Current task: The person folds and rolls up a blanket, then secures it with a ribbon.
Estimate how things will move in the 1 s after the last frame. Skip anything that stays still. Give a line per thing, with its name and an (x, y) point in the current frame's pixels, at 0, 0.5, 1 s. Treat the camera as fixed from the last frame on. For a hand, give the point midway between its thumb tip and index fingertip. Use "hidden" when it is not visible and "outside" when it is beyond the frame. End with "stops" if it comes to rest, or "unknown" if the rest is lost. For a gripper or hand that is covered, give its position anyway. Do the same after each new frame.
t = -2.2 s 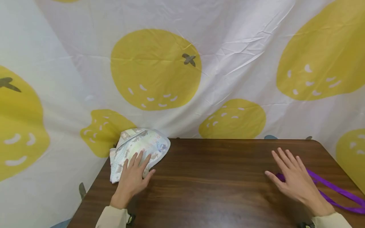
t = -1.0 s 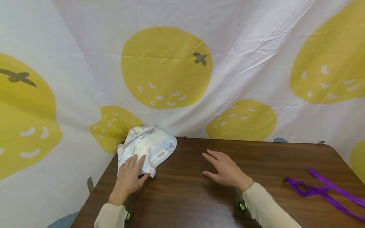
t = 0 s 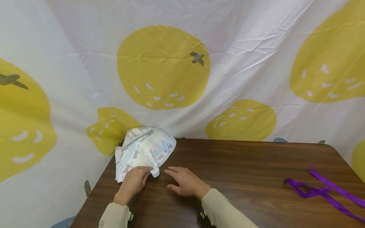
pastel striped bunny blanket: (144, 151) (152, 155) (162, 158)
left hand: (156, 168) (166, 171) (171, 172)
right hand: (169, 174) (171, 171) (180, 169)

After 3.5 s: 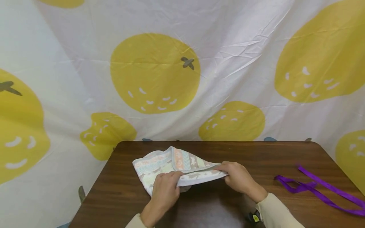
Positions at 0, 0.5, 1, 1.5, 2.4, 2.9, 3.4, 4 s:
pastel striped bunny blanket: (176, 169) (192, 159) (201, 158) (207, 162) (217, 168) (222, 167) stops
left hand: (182, 175) (175, 160) (174, 151) (179, 156) (184, 159) (172, 164) (164, 167) (158, 152)
right hand: (221, 168) (228, 158) (237, 156) unknown

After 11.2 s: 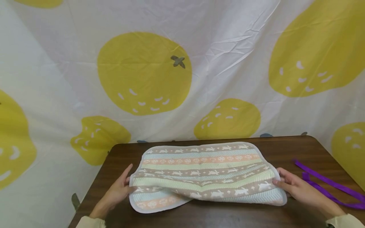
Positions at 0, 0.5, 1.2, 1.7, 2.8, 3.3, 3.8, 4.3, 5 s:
pastel striped bunny blanket: (204, 176) (203, 185) stops
left hand: (139, 171) (140, 179) (144, 182) (157, 186) unknown
right hand: (268, 176) (268, 178) (269, 180) (251, 182) (251, 187) (253, 184) (260, 160) (262, 151) (258, 150)

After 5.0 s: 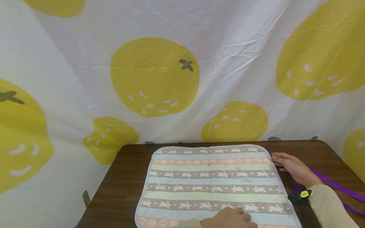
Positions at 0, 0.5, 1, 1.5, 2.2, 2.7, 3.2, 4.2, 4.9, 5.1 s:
pastel striped bunny blanket: (213, 186) (213, 186) (214, 185) (213, 184) (205, 181) (191, 179) (182, 181) (178, 186) stops
left hand: outside outside outside (261, 202) (223, 180) (198, 182) (180, 184) (163, 185) (155, 189) (150, 193)
right hand: (268, 153) (268, 154) (267, 156) (267, 157) (245, 134) (216, 125) (193, 129) (178, 149) (177, 157) (179, 164)

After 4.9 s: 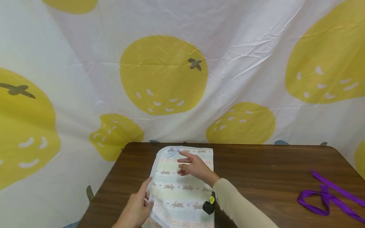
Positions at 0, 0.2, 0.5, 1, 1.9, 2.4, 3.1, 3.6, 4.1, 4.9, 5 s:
pastel striped bunny blanket: (182, 186) (181, 186) (181, 186) (181, 186) (186, 186) (201, 185) (218, 185) stops
left hand: (158, 186) (152, 191) (154, 197) (169, 194) (176, 184) (188, 184) (204, 185) (206, 185) (208, 189) (212, 207) (212, 209)
right hand: (181, 156) (183, 164) (188, 171) (193, 186) (201, 190) (215, 189) (233, 190) (236, 189) (235, 203) (235, 217) (234, 217)

